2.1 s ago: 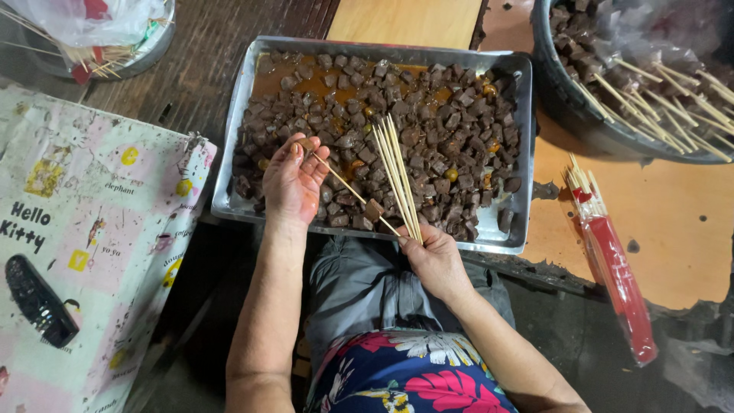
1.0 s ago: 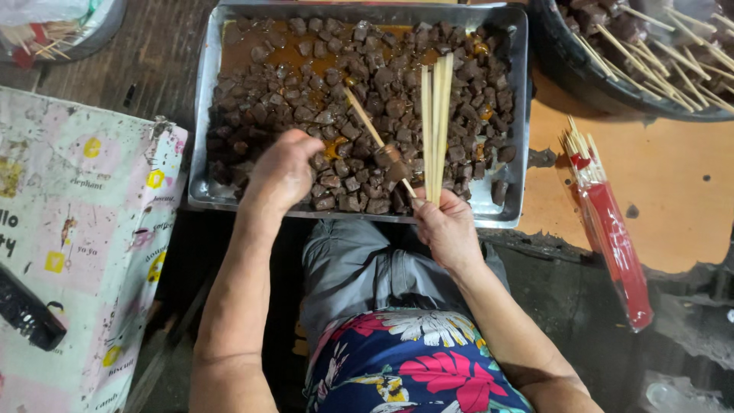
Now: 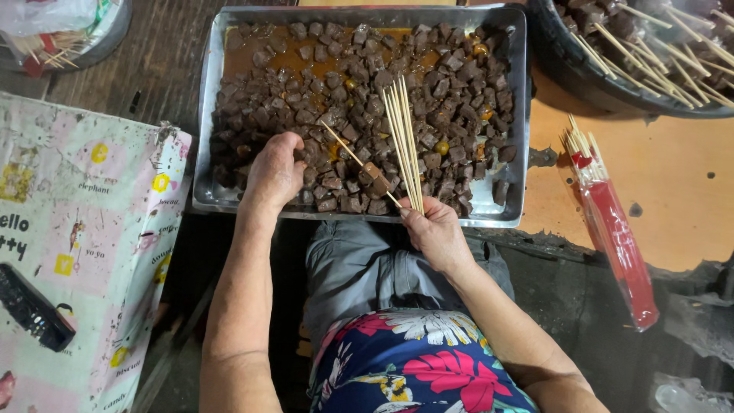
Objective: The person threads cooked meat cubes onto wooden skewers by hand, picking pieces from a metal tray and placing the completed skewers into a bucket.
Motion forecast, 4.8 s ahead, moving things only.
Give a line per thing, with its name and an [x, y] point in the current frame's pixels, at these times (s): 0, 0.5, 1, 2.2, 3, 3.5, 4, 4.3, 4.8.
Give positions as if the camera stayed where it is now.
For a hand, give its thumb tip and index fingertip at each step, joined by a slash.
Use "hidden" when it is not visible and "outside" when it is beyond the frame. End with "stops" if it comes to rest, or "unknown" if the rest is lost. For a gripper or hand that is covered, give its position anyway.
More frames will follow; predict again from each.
bunch of wooden skewers: [404, 143] [405, 144] [393, 149] [383, 150] [443, 130] [433, 131] [418, 136] [413, 139] [453, 125]
wooden skewer with meat cubes: [362, 165] [362, 166] [347, 172] [340, 171] [390, 144] [384, 148] [364, 155] [361, 156] [391, 138]
left hand: [305, 164]/[299, 143] [319, 155]/[307, 136] [270, 118]/[279, 107] [320, 147]/[331, 134] [297, 119]/[298, 107] [319, 135]/[311, 120] [303, 92]/[313, 92] [307, 94]/[314, 92] [292, 113]/[293, 113]
right hand: [405, 210]/[399, 209] [405, 211]/[397, 210] [399, 218]/[392, 215] [381, 218]/[377, 217] [427, 198]/[423, 196] [419, 197]/[414, 197] [413, 207]/[405, 205] [408, 208]/[402, 207] [433, 200]/[430, 195]

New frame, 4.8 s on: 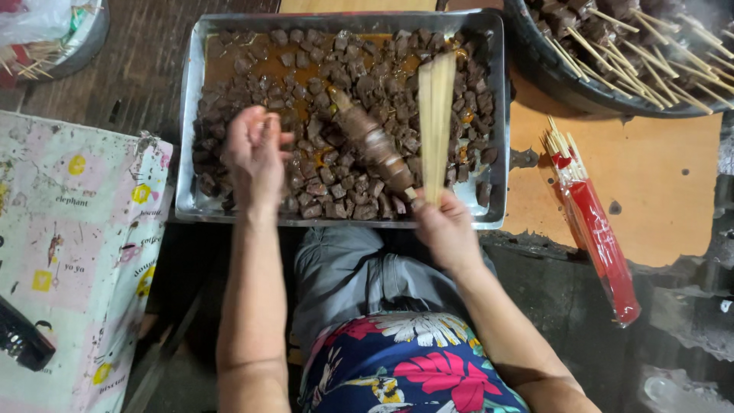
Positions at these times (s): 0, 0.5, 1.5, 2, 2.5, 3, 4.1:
bunch of wooden skewers: [435, 128] [453, 129] [404, 146] [399, 154] [390, 154] [458, 126] outside
wooden skewer with meat cubes: [374, 143] [394, 144] [356, 168] [356, 176] [349, 178] [396, 139] hidden
left hand: [273, 122]/[273, 122] [325, 130]/[314, 129] [290, 120]/[293, 115] [302, 128]/[305, 125] [314, 138]/[318, 137] [292, 143]/[276, 122] [325, 174]/[313, 165]
right hand: [419, 203]/[416, 199] [434, 199]/[428, 196] [410, 215]/[403, 213] [414, 218]/[405, 214] [402, 219]/[394, 215] [447, 197]/[439, 194] [647, 11]/[637, 20]

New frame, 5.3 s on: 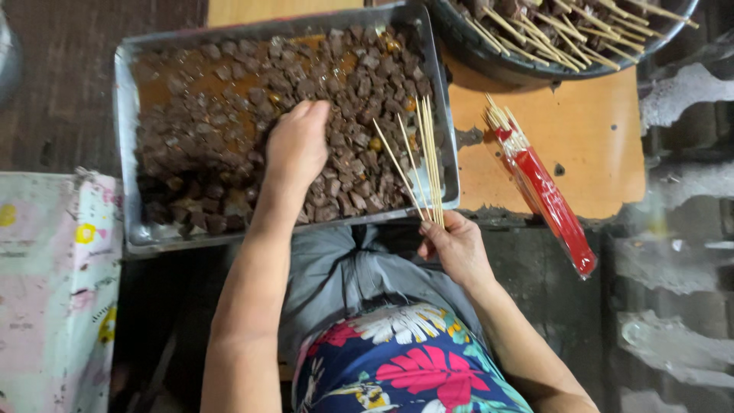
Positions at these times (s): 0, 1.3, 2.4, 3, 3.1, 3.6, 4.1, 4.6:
bunch of wooden skewers: [430, 158] [372, 170] [397, 151] [373, 151] [368, 154] [356, 156] [359, 157] [453, 139]
wooden skewer with meat cubes: [398, 169] [346, 187] [369, 165] [345, 165] [341, 166] [327, 171] [332, 170] [419, 143]
left hand: [311, 127]/[322, 111] [295, 136]/[299, 124] [291, 102]/[293, 84] [269, 106]/[275, 87] [268, 109]/[273, 93] [268, 111]/[269, 104] [330, 167]/[333, 164] [341, 127]/[336, 108]
right hand: [425, 222]/[422, 227] [388, 232]/[383, 227] [401, 213]/[398, 212] [384, 216]/[379, 212] [382, 217]/[377, 214] [369, 221]/[364, 218] [366, 221]/[361, 218] [440, 206]/[435, 204]

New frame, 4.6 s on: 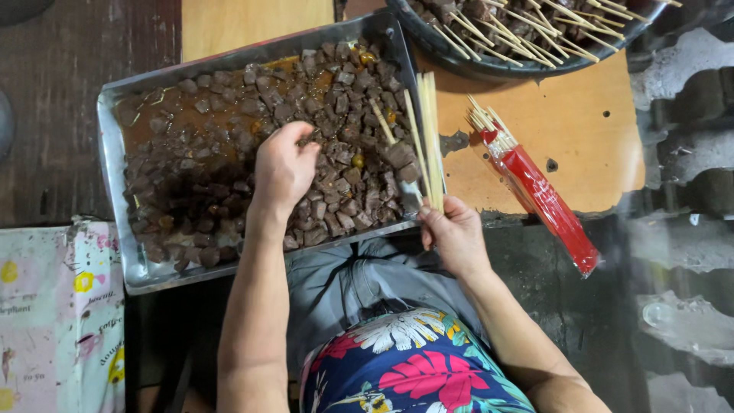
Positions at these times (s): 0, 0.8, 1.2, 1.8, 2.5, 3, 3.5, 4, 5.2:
bunch of wooden skewers: [430, 141] [396, 160] [382, 161] [432, 136] [367, 177] [347, 188] [333, 179] [342, 176] [412, 148]
wooden skewer with meat cubes: [396, 149] [365, 171] [355, 179] [398, 149] [340, 197] [316, 208] [308, 206] [318, 204] [374, 162]
left hand: [315, 144]/[309, 125] [311, 119]/[319, 112] [307, 128]/[314, 121] [309, 196]/[311, 178] [290, 189]/[288, 172] [256, 168]/[259, 161] [266, 176]/[265, 166] [274, 158]/[291, 152] [308, 219]/[306, 208]
right hand: [425, 210]/[420, 208] [405, 226]/[400, 223] [394, 226]/[388, 223] [428, 205]/[424, 204] [391, 239]/[383, 238] [374, 246]/[368, 243] [359, 242]/[353, 242] [350, 241]/[349, 240] [406, 215]/[406, 214]

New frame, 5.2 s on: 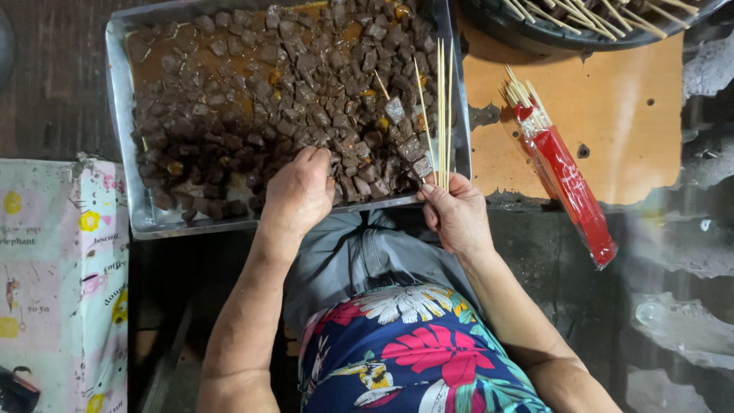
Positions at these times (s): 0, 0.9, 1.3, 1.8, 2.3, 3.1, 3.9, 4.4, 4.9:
bunch of wooden skewers: [443, 115] [382, 145] [373, 143] [361, 152] [357, 154] [367, 128] outside outside outside
wooden skewer with meat cubes: [400, 126] [352, 168] [344, 168] [334, 176] [328, 181] [336, 152] hidden hidden hidden
left hand: [325, 179]/[325, 168] [287, 135]/[286, 124] [269, 122]/[277, 116] [262, 121]/[278, 112] [283, 133]/[291, 131] [262, 132]/[255, 115] [300, 173]/[280, 159] [292, 171]/[279, 166] [282, 162]/[274, 157]
right hand: [428, 186]/[428, 184] [395, 211]/[391, 209] [392, 209]/[388, 210] [385, 213]/[380, 211] [380, 217]/[375, 215] [384, 200]/[379, 198] outside outside outside

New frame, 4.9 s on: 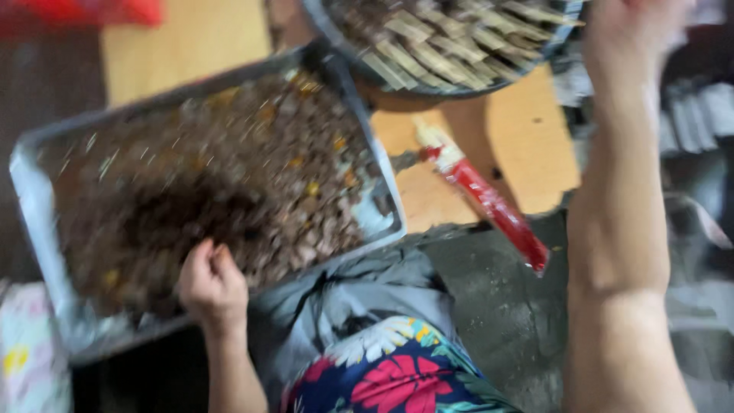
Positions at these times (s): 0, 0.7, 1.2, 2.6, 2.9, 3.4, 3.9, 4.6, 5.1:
bunch of wooden skewers: [472, 44] [395, 162] [370, 185] [288, 223] [290, 223] [275, 202] [287, 207] [285, 215] [274, 228]
wooden skewer with meat cubes: hidden [377, 164] [359, 192] [255, 261] [254, 259] [247, 240] [265, 237] [265, 242] [252, 259]
left hand: [220, 248]/[211, 245] [294, 197]/[299, 185] [302, 193]/[298, 183] [159, 237]/[165, 222] [161, 235]/[167, 220] [247, 239]/[253, 227] [144, 299]/[129, 305] [135, 286]/[130, 289] [162, 237]/[169, 224]
right hand: outside [412, 222]/[406, 220] [395, 239]/[388, 239] [326, 284]/[327, 278] [325, 284]/[324, 279] [308, 269]/[309, 265] [319, 268]/[320, 263] [318, 270]/[318, 266] [313, 283]/[313, 278]

